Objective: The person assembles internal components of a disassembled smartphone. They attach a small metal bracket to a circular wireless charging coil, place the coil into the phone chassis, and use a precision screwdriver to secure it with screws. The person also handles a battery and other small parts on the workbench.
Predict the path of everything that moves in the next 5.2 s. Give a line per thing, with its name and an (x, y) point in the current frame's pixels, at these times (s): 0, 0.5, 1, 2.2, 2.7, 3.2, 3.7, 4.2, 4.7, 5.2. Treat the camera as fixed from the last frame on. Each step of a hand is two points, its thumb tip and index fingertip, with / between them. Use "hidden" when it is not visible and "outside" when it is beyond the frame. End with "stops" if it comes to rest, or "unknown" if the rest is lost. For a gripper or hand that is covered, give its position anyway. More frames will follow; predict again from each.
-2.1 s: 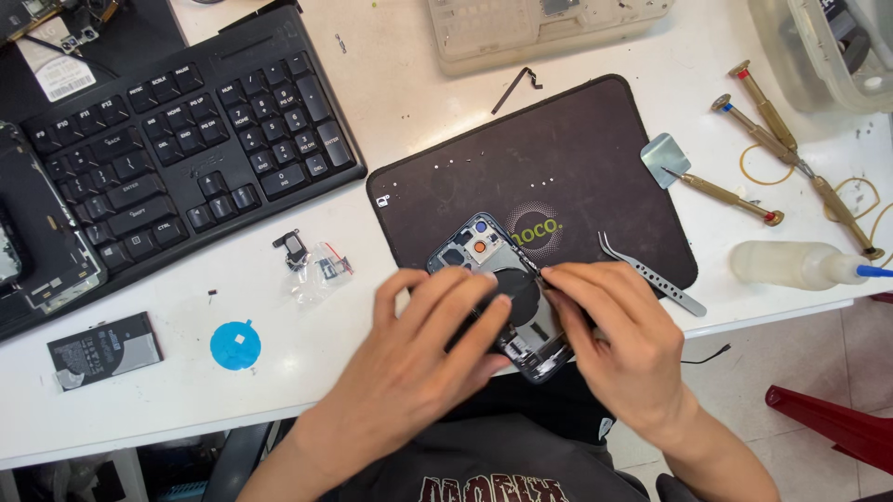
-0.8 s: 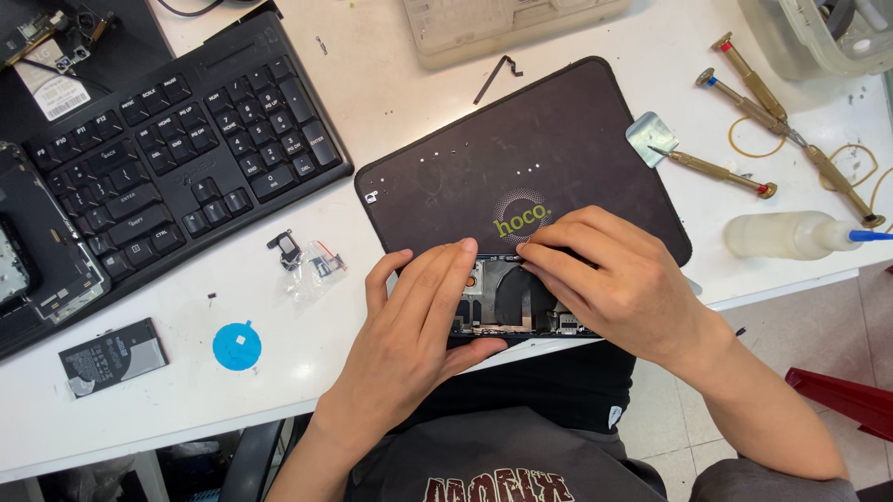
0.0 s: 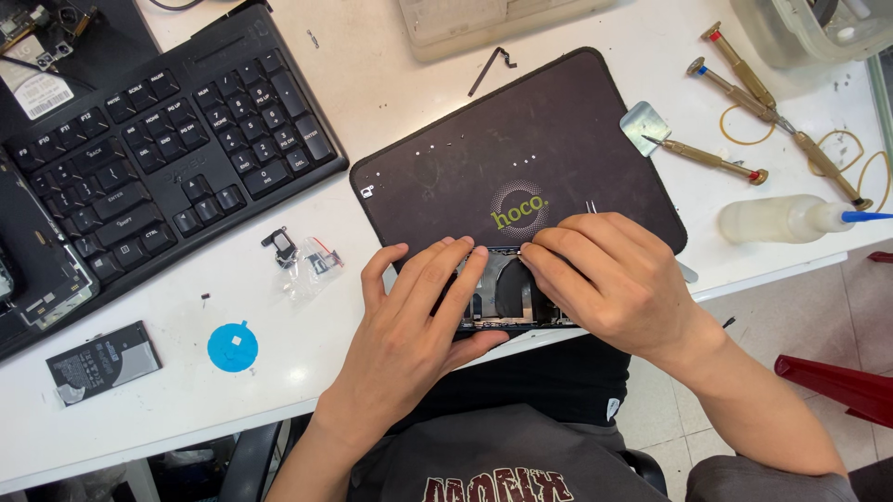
open smartphone chassis with charging coil: (502, 290) (504, 288) (503, 286) (513, 288) (513, 288) (513, 287) (512, 289) (516, 289) (526, 290) (523, 285)
curved metal tweezers: (636, 250) (636, 250) (636, 250) (636, 250) (636, 250) (636, 250) (636, 250) (636, 250) (647, 247) (652, 234)
right hand: (531, 269)/(530, 244) (533, 270)/(532, 245) (544, 272)/(531, 246) (541, 256)/(535, 237) (539, 257)/(526, 237) (525, 257)/(523, 241) (524, 259)/(523, 243) (575, 247)/(572, 224) (645, 255)/(650, 232) (654, 255)/(654, 231)

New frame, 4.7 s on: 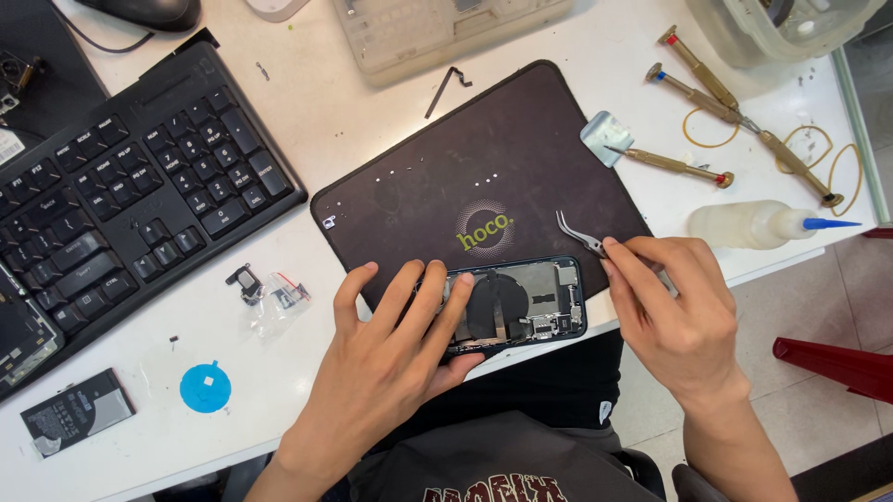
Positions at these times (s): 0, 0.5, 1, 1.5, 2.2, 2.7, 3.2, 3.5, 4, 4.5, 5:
curved metal tweezers: (611, 254) (613, 241) (612, 246) (612, 246) (612, 246) (612, 246) (612, 246) (603, 244) (658, 159) (690, 179) (690, 179)
plastic squeeze bottle with blue nozzle: (752, 224) (752, 224) (752, 224) (728, 219) (833, 70) stops
brass screwdriver with black cap: (794, 165) (794, 165) (794, 165) (794, 165) (794, 165) (802, 162) (861, 319) (632, 244) (742, 229) (580, 145) (566, 152)
right hand: (610, 261)/(611, 239) (617, 261)/(613, 239) (715, 320)/(733, 281) (713, 235)/(784, 195) (822, 89)/outside (821, 196)/(831, 193) (865, 264)/(857, 261) (606, 258)/(623, 233) (741, 207)/(686, 177) (551, 161)/(599, 83) (544, 162)/(583, 89)

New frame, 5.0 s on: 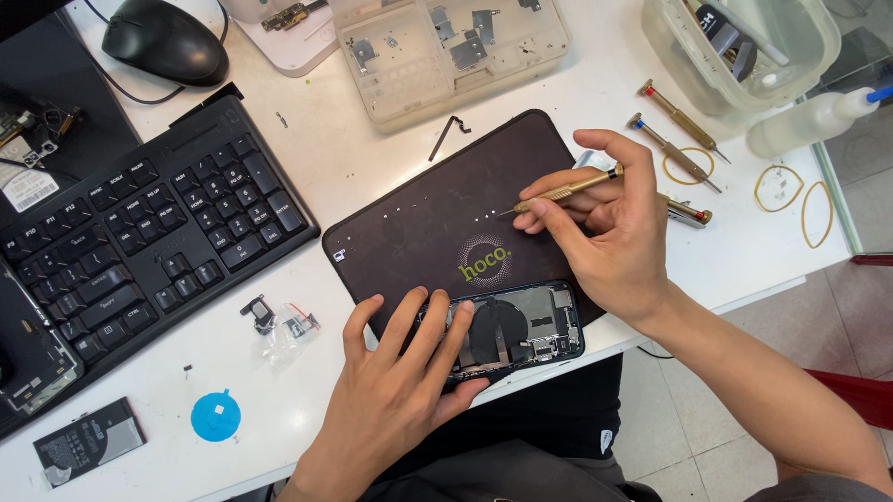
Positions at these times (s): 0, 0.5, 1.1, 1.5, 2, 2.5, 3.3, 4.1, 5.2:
open smartphone chassis with charging coil: (494, 330) (493, 330) (494, 330) (475, 336) (474, 339) (474, 338) (483, 334) (502, 328) (501, 327)
brass screwdriver with black cap: (564, 191) (559, 192) (586, 207) (517, 295) (504, 301) (504, 300) (547, 322) (514, 352) (514, 356)
tiny silver screw: (493, 213) (492, 212) (519, 253) (471, 346) hidden hidden hidden hidden hidden
left hand: (480, 388)/(460, 313) (483, 388)/(461, 313) (482, 388)/(459, 311) (468, 363)/(458, 305) (465, 357)/(457, 308) (466, 359)/(457, 309) (483, 395)/(456, 313) (491, 391)/(460, 312) (493, 391)/(460, 313)
right hand: (544, 200)/(576, 137) (540, 200)/(568, 151) (570, 212)/(615, 132) (503, 307)/(521, 226) (491, 317)/(503, 240) (492, 317)/(504, 240) (551, 327)/(562, 309) (506, 365)/(519, 373) (503, 368)/(510, 369)

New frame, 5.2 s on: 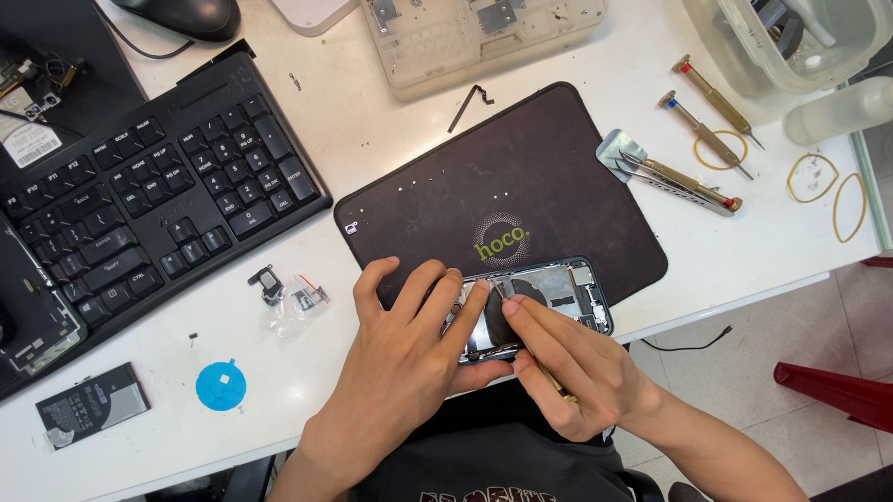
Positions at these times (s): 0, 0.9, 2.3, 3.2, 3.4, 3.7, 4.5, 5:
brass screwdriver with black cap: (533, 342) (524, 345) (509, 335) (511, 341) stops
right hand: (519, 352)/(528, 354) (499, 369)/(504, 342) (501, 372)/(495, 341) (503, 377)/(498, 348) (509, 375)/(505, 346) stops

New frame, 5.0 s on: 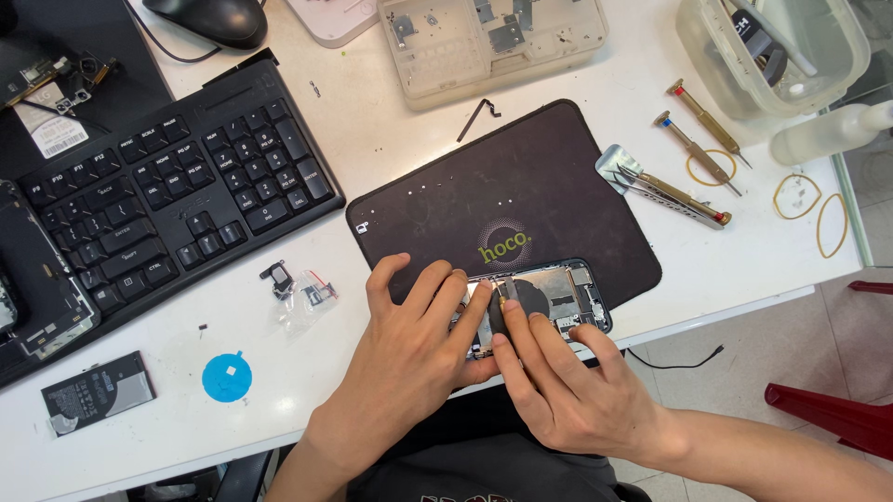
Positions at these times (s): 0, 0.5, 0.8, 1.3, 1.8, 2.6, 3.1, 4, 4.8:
brass screwdriver with black cap: (513, 339) (517, 338) (513, 341) (621, 228) (582, 200) (563, 280) (549, 283) stops
tiny silver screw: (509, 202) (509, 202) (509, 202) (509, 202) (513, 200) (494, 322) hidden hidden hidden
left hand: (501, 367)/(479, 290) (502, 366)/(478, 291) (498, 366)/(479, 291) (506, 368)/(475, 288) (506, 361)/(472, 289) (489, 330)/(478, 285) stops
right hand: (508, 367)/(508, 340) (502, 368)/(509, 332) (506, 369)/(505, 342) (637, 230)/(647, 194) (581, 205)/(595, 171) (558, 279)/(592, 217) (538, 285)/(565, 226) (542, 290)/(566, 231) (536, 288)/(557, 231)

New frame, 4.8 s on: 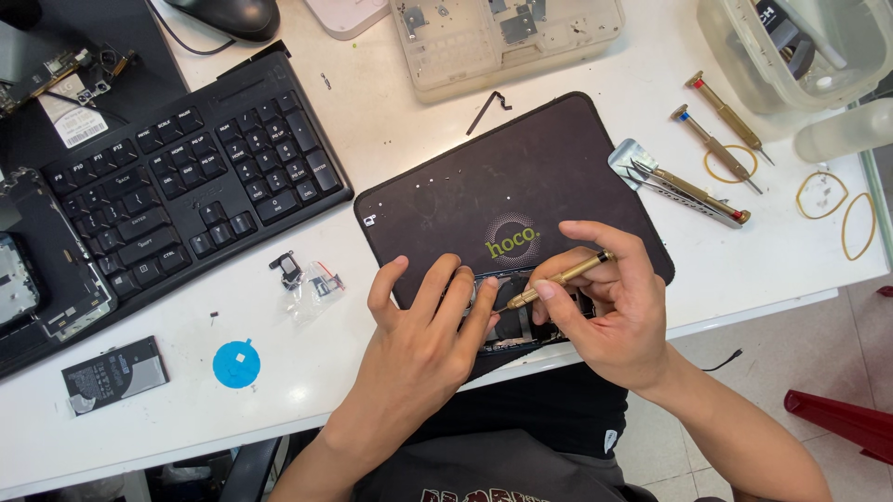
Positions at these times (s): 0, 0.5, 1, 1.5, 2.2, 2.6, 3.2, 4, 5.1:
brass screwdriver with black cap: (555, 283) (554, 286) (551, 334) (521, 338) (511, 339) (506, 336) stops
left hand: (489, 323)/(485, 285) (505, 341)/(484, 288) (481, 371)/(466, 267) (492, 358)/(460, 266) (488, 359)/(462, 272) stops
right hand: (543, 285)/(565, 227) (544, 289)/(566, 228) (557, 352)/(585, 345) (510, 342)/(513, 340) (496, 353)/(497, 342) (492, 352)/(497, 331) (499, 356)/(498, 330) (496, 359)/(491, 330) (491, 364)/(492, 331)

